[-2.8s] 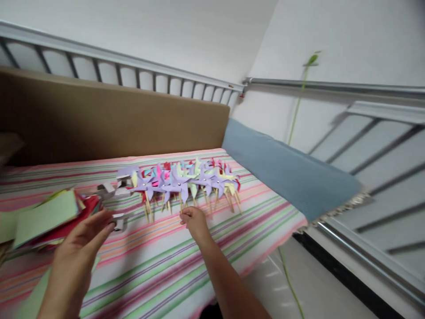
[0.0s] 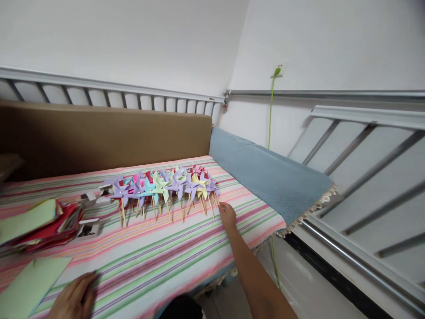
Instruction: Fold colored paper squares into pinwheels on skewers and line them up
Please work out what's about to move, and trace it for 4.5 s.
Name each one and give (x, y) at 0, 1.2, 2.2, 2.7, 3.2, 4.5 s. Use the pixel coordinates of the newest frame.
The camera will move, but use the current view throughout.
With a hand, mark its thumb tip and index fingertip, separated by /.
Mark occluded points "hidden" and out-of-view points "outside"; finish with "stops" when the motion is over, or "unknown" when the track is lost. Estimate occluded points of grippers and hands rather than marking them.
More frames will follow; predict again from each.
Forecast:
light green paper square / pinwheel: (32, 284) (29, 284) (31, 284) (43, 259) (96, 235) (68, 245)
left hand: (95, 289)/(97, 277) (43, 300)/(35, 289) (32, 304)/(33, 291) (42, 277)/(50, 267) (90, 250)/(85, 234) (79, 244)/(85, 237)
right hand: (219, 202)/(220, 201) (84, 266)/(79, 266) (95, 271)/(89, 273) (86, 258)/(81, 264) (112, 228)/(113, 227) (91, 257)/(78, 257)

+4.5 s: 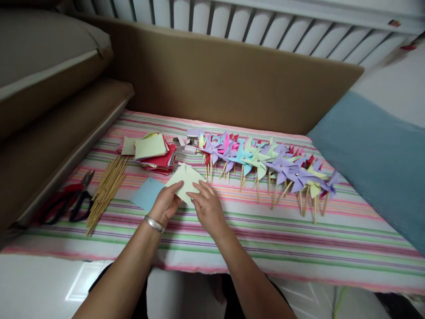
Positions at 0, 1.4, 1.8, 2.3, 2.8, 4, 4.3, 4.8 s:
light green paper square / pinwheel: (186, 182) (194, 188) (198, 193) (201, 195) (183, 183) (195, 192) (196, 192) (200, 197)
left hand: (185, 182)/(186, 177) (199, 189)/(197, 185) (200, 193)/(199, 187) (203, 194)/(202, 189) (183, 181)/(182, 180) (199, 194)/(200, 191) (201, 196)/(201, 193) (199, 202)/(201, 197)
right hand: (195, 198)/(185, 193) (198, 191)/(198, 194) (203, 191)/(205, 182) (204, 192)/(205, 183) (204, 201)/(198, 190) (200, 196)/(200, 196) (200, 195)/(202, 196) (207, 191)/(209, 182)

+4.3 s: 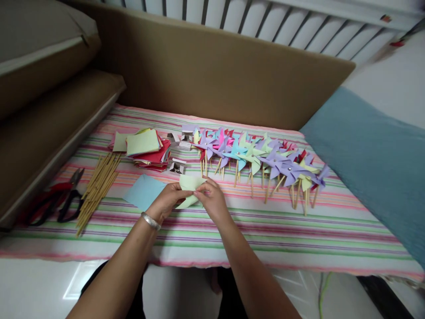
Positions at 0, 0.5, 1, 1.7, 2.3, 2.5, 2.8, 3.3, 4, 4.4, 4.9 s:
light green paper square / pinwheel: (191, 189) (194, 193) (198, 201) (200, 186) (179, 179) (178, 180) (181, 181) (189, 190) (189, 190) (200, 201) (200, 203)
left hand: (195, 192)/(196, 190) (194, 198)/(196, 193) (196, 208)/(202, 201) (199, 188)/(199, 185) (179, 179)/(177, 179) (178, 179)/(177, 178) (182, 182)/(182, 181) (193, 192)/(194, 189) (193, 193)/(194, 191) (195, 204)/(198, 204) (198, 205)/(199, 205)
right hand: (195, 192)/(196, 192) (201, 187)/(204, 178) (200, 206)/(194, 184) (202, 185)/(204, 174) (199, 188)/(198, 175) (196, 196)/(187, 187) (193, 194)/(189, 194) (194, 191)/(193, 193) (196, 193)/(197, 186) (201, 201)/(196, 188) (202, 204)/(195, 195)

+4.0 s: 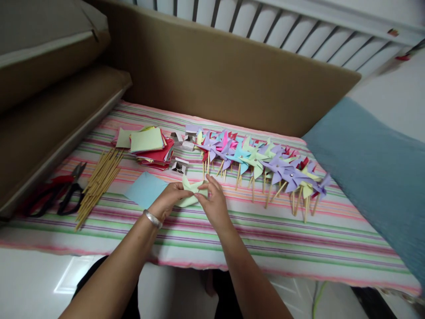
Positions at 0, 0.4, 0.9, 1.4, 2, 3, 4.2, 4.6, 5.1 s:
light green paper square / pinwheel: (191, 191) (201, 202) (202, 203) (202, 190) (195, 187) (181, 182) (183, 183) (188, 187) (191, 188)
left hand: (195, 193)/(196, 191) (197, 205)/(200, 205) (199, 206)/(200, 206) (204, 192)/(205, 189) (195, 186)/(194, 186) (184, 181)/(183, 180) (185, 182)/(185, 181) (193, 188)/(193, 185) (196, 191)/(197, 187)
right hand: (198, 193)/(199, 187) (202, 202)/(198, 188) (204, 205)/(197, 195) (206, 188)/(209, 180) (198, 188)/(202, 179) (194, 193)/(189, 192) (194, 196)/(190, 195) (195, 193)/(195, 194) (197, 191)/(197, 192)

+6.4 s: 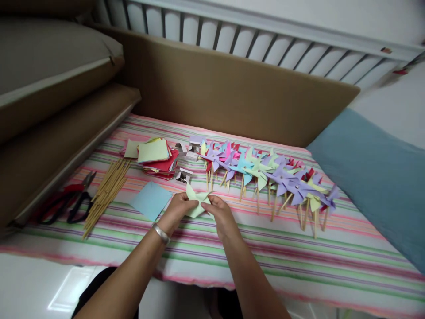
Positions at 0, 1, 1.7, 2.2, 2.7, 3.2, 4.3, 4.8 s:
light green paper square / pinwheel: (198, 201) (139, 188) (141, 187) (140, 182) (165, 185) (179, 184) (188, 188) (190, 187)
left hand: (200, 202)/(202, 199) (138, 189)/(143, 187) (140, 186)/(147, 183) (140, 183)/(143, 182) (164, 187)/(165, 184) (178, 187)/(177, 185) (194, 190)/(194, 185) (196, 190)/(195, 184)
right hand: (202, 202)/(203, 198) (182, 179)/(182, 181) (177, 176)/(184, 176) (191, 191)/(192, 194) (223, 214)/(221, 216) (215, 220)/(210, 219) (198, 194)/(195, 194) (198, 193)/(196, 193)

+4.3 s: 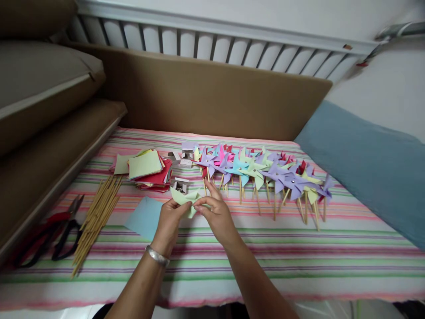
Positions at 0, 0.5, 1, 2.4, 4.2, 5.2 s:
light green paper square / pinwheel: (185, 200) (188, 199) (190, 203) (193, 208) (142, 225) (233, 224)
left hand: (192, 201)/(191, 195) (194, 201)/(193, 195) (197, 205)/(195, 201) (199, 210)/(201, 201) (132, 228)/(144, 213) (234, 223)/(235, 223)
right hand: (197, 205)/(194, 206) (196, 204)/(195, 205) (198, 206)/(200, 207) (197, 207)/(202, 209) (65, 228)/(68, 226) (239, 191)/(238, 187)

